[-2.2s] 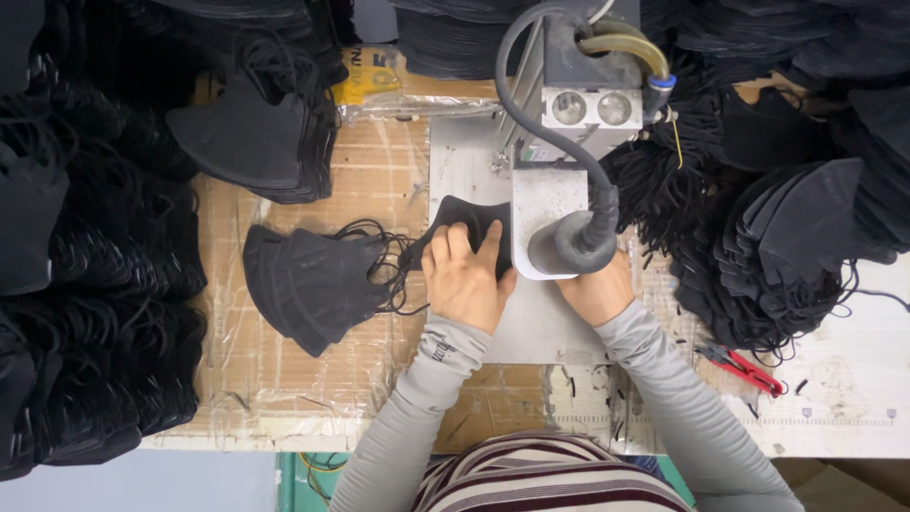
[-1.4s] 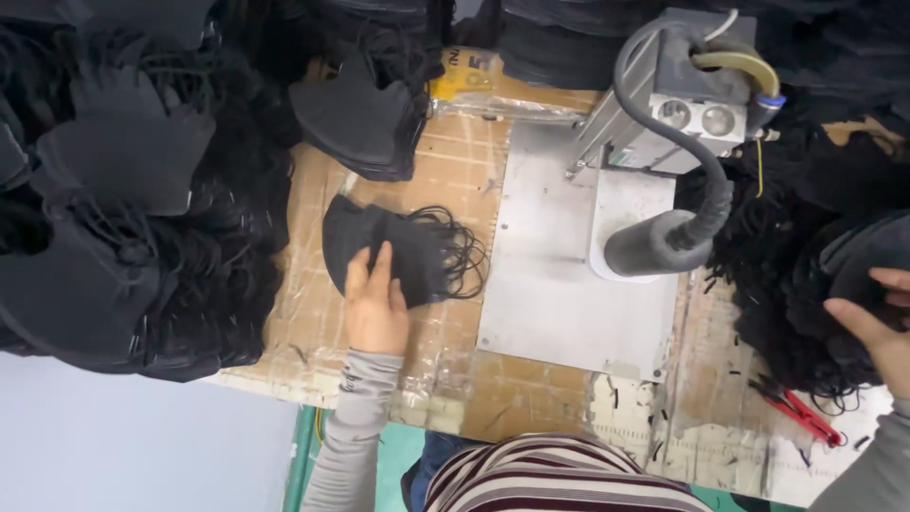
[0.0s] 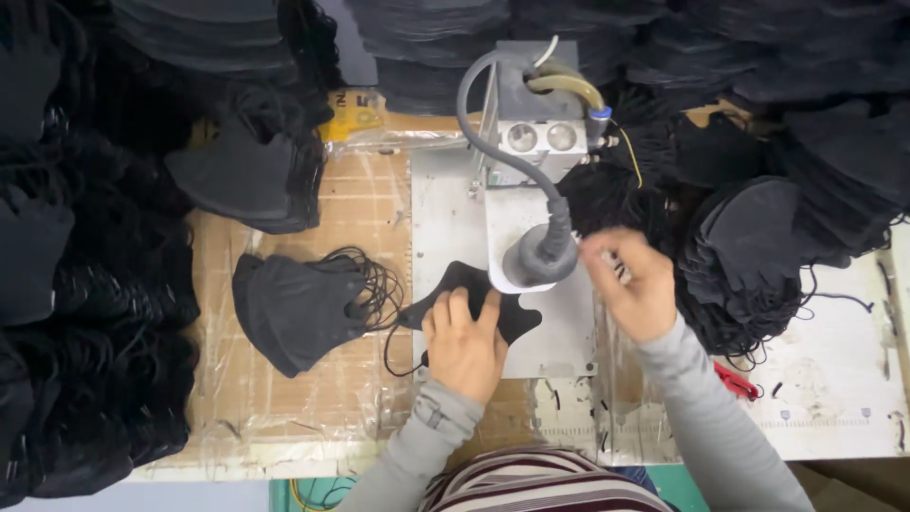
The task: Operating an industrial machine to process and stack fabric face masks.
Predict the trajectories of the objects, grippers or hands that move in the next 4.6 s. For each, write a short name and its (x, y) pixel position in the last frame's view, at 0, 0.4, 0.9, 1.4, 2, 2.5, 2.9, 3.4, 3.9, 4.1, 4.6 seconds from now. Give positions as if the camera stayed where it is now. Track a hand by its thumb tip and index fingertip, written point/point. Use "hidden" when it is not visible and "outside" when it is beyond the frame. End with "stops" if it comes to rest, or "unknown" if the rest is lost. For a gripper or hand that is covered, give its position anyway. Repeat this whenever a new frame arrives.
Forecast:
black fabric face mask: (472, 303) (458, 303) (454, 301) (448, 274) (447, 272) (445, 264) (448, 259) (444, 295) (307, 311) (313, 303) (309, 314)
black fabric face mask: (758, 230) (758, 230) (758, 230) (758, 230) (758, 230) (758, 230) (758, 230) (758, 230) (758, 230) (764, 222) (663, 261)
left hand: (501, 336)/(495, 291) (503, 335)/(493, 285) (498, 333)/(486, 282) (492, 305)/(474, 257) (491, 307)/(476, 258) (489, 300)/(473, 250) (486, 294)/(470, 244) (436, 320)/(428, 272) (305, 341)/(282, 303) (313, 335)/(276, 304) (485, 369)/(475, 329)
right hand: (588, 255)/(586, 245) (526, 289)/(529, 270) (519, 284)/(522, 264) (548, 317)/(538, 302) (525, 297)/(523, 279) (534, 291)/(536, 264) (534, 284)/(532, 266) (630, 275)/(634, 265) (727, 266)/(748, 252) (737, 253)/(742, 257) (701, 284)/(710, 275)

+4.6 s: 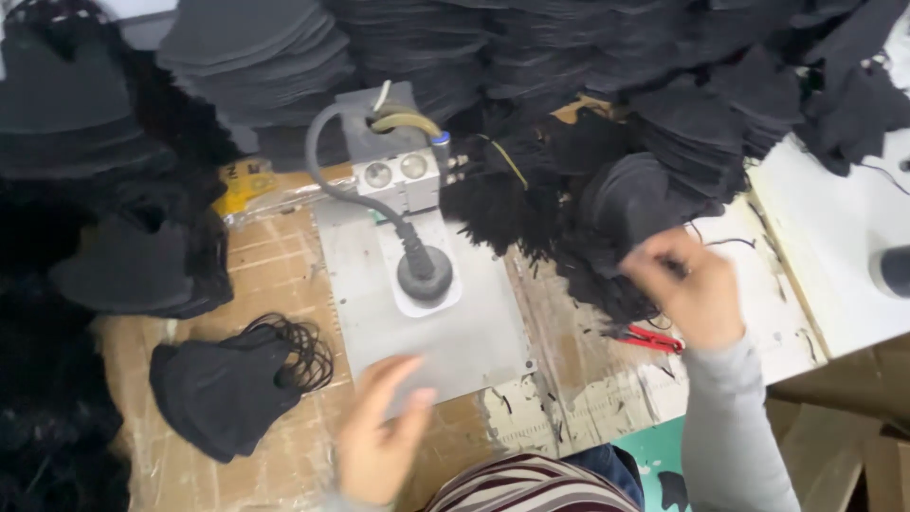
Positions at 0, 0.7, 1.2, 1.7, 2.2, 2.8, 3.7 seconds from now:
black fabric face mask: (576, 262) (447, 344) (411, 350) (407, 346) (401, 330) (401, 324) (387, 300)
left hand: (430, 395)/(415, 358) (454, 379)/(439, 345) (423, 357)/(409, 359) (433, 364)/(432, 335) (458, 355)/(431, 312) (454, 352)/(429, 307) (444, 324)/(414, 281)
right hand: (619, 275)/(624, 266) (517, 220)/(515, 214) (493, 313)/(489, 296) (492, 326)/(485, 316) (472, 306)/(470, 285) (488, 314)/(481, 294) (478, 312)/(476, 286)

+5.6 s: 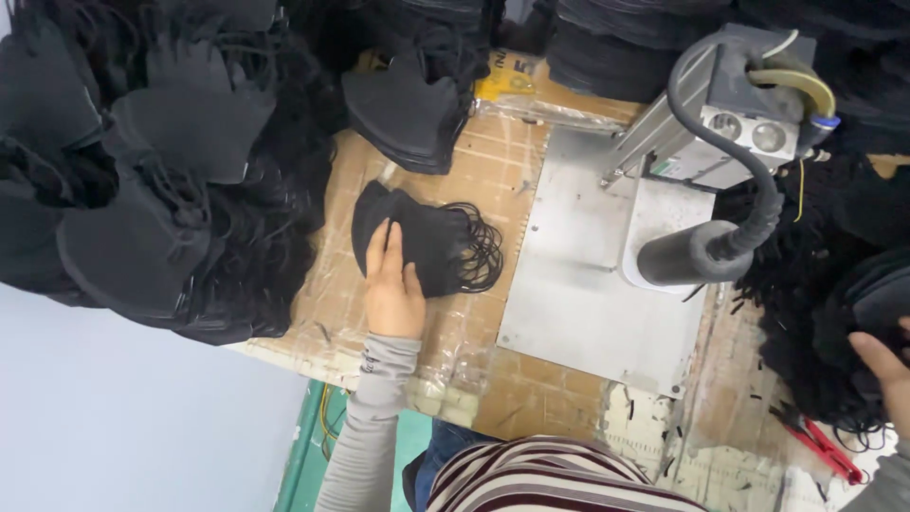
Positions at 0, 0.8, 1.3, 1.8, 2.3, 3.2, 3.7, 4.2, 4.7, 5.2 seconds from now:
black fabric face mask: (884, 299) (737, 382) (600, 331) (571, 277) (563, 276) (558, 279) (553, 257) (560, 245) (558, 242) (564, 287)
left hand: (410, 269)/(397, 223) (660, 412)/(657, 349) (552, 364)/(562, 345) (581, 322)/(594, 278) (584, 326)/(589, 275) (581, 327)/(582, 276) (583, 306)/(578, 255) (587, 294)/(583, 242) (589, 290)/(581, 237) (527, 305)/(545, 260)
right hand: (854, 341)/(872, 332) (712, 396)/(735, 387) (688, 311)/(684, 296) (652, 302)/(652, 287) (636, 288)/(639, 269) (614, 281)/(627, 265) (667, 326)/(653, 310) (631, 294)/(641, 271) (631, 285)/(639, 267) (844, 329)/(902, 315)

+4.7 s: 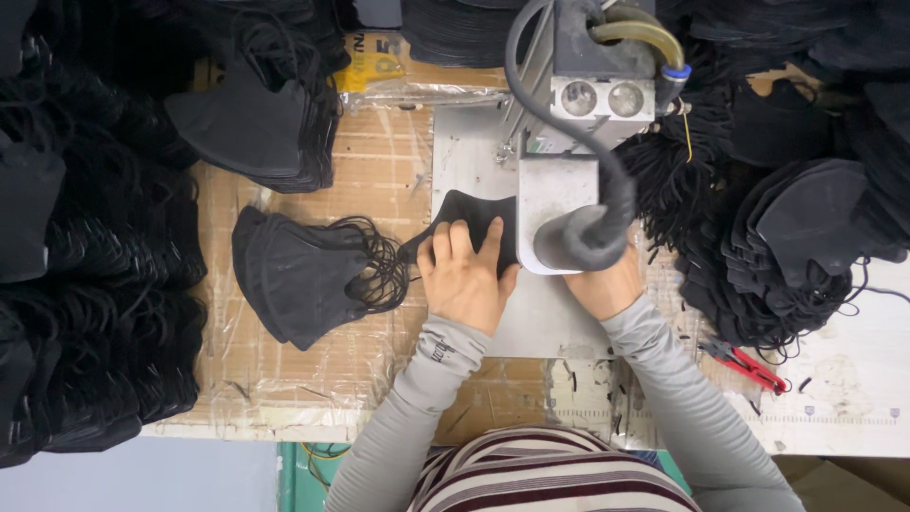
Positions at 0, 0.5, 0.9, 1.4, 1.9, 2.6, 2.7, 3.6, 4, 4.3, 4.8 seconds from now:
black fabric face mask: (472, 230) (481, 282) (333, 260) (322, 278) stops
black fabric face mask: (813, 213) (813, 213) (836, 212) (586, 337) (534, 302) (495, 285) (492, 283) (486, 267) (481, 258) (478, 229) (475, 226)
left hand: (517, 270)/(496, 219) (450, 307)/(456, 257) (332, 287)/(311, 249) (570, 387)/(559, 342) (498, 349)/(503, 332) (505, 305)/(505, 272) (510, 306)/(503, 267) (526, 303)/(506, 250) (521, 294)/(498, 242) (518, 267)/(492, 215) (519, 264)/(493, 212)
right hand: (559, 253)/(564, 234) (765, 253)/(814, 230) (794, 259)/(826, 247) (598, 370)/(616, 355) (629, 222)/(623, 208) (574, 272)/(574, 259) (565, 266)/(568, 251) (550, 253)/(555, 232) (573, 281)/(571, 263) (570, 272)/(566, 254) (555, 253)/(562, 231)

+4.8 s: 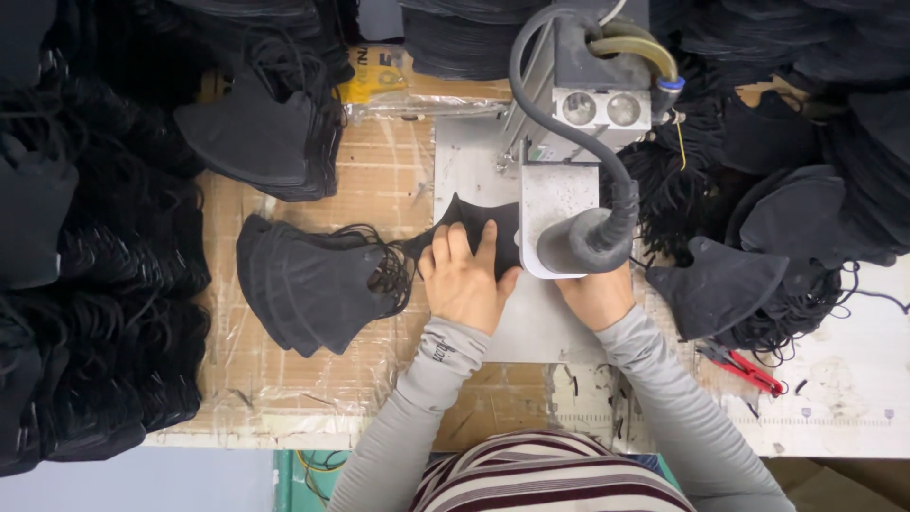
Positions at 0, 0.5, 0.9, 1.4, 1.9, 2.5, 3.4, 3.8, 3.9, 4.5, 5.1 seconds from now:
black fabric face mask: (473, 236) (475, 233) (413, 299) (320, 274) (384, 255) hidden hidden hidden hidden hidden hidden
black fabric face mask: (719, 284) (719, 284) (719, 284) (711, 264) (662, 369) outside outside outside outside hidden hidden
black fabric face mask: hidden hidden hidden hidden hidden (788, 207) (788, 207) (788, 207) (788, 207) (806, 207) outside
left hand: (517, 273)/(490, 223) (519, 272)/(487, 214) (407, 309)/(397, 265) (327, 301)/(279, 264) (619, 343)/(611, 283) (670, 217)/(691, 190) (681, 224)/(701, 200) (678, 227)/(699, 203) (681, 227)/(703, 203) (757, 228)/(762, 198) (713, 232)/(729, 148)
right hand: (552, 261)/(558, 240) (554, 260)/(560, 237) (604, 294)/(604, 283) (718, 290)/(784, 280) (700, 341)/(704, 326) outside outside outside outside (757, 281)/(786, 263) outside

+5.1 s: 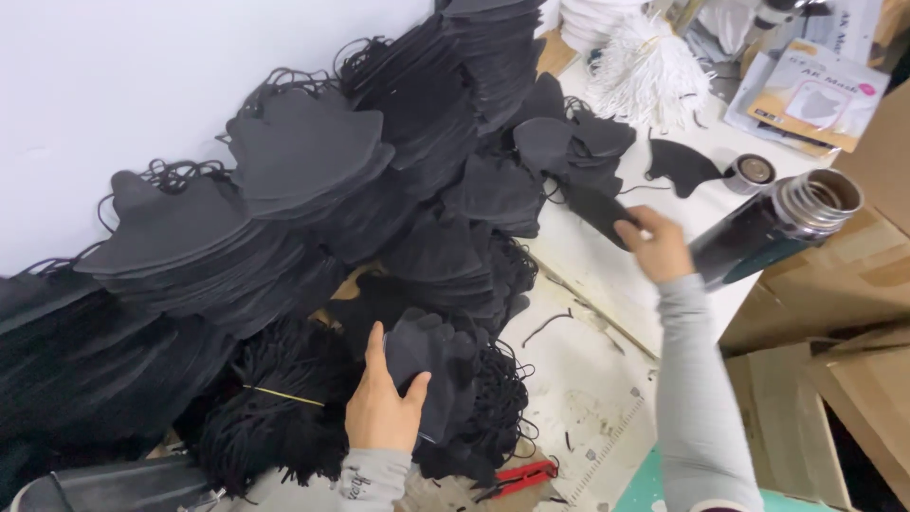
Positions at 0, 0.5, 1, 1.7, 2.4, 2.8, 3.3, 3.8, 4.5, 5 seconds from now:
black fabric face mask: (545, 145) (541, 127) (563, 134) outside (578, 92) (591, 114) hidden hidden hidden hidden
small stack of black face masks: (597, 154) (597, 154) (597, 154) (597, 154) (571, 160) (578, 173) (576, 182) (565, 293) (480, 327) (440, 336)
left hand: (425, 376)/(370, 321) (420, 392)/(359, 334) (420, 412)/(365, 350) (418, 407)/(363, 351) (418, 412)/(365, 357) (413, 414)/(358, 358) (430, 397)/(394, 351) (566, 345)/(554, 331) (460, 327)/(447, 284) (424, 349)/(379, 281)
right hand: (619, 224)/(622, 214) (546, 144)/(549, 131) (577, 148)/(575, 138) (683, 53)/(687, 47) (590, 162)/(582, 143) (595, 228)/(585, 190) (576, 226)/(578, 221) (549, 384)/(554, 345) (584, 284)/(575, 271) (560, 209)/(559, 197)

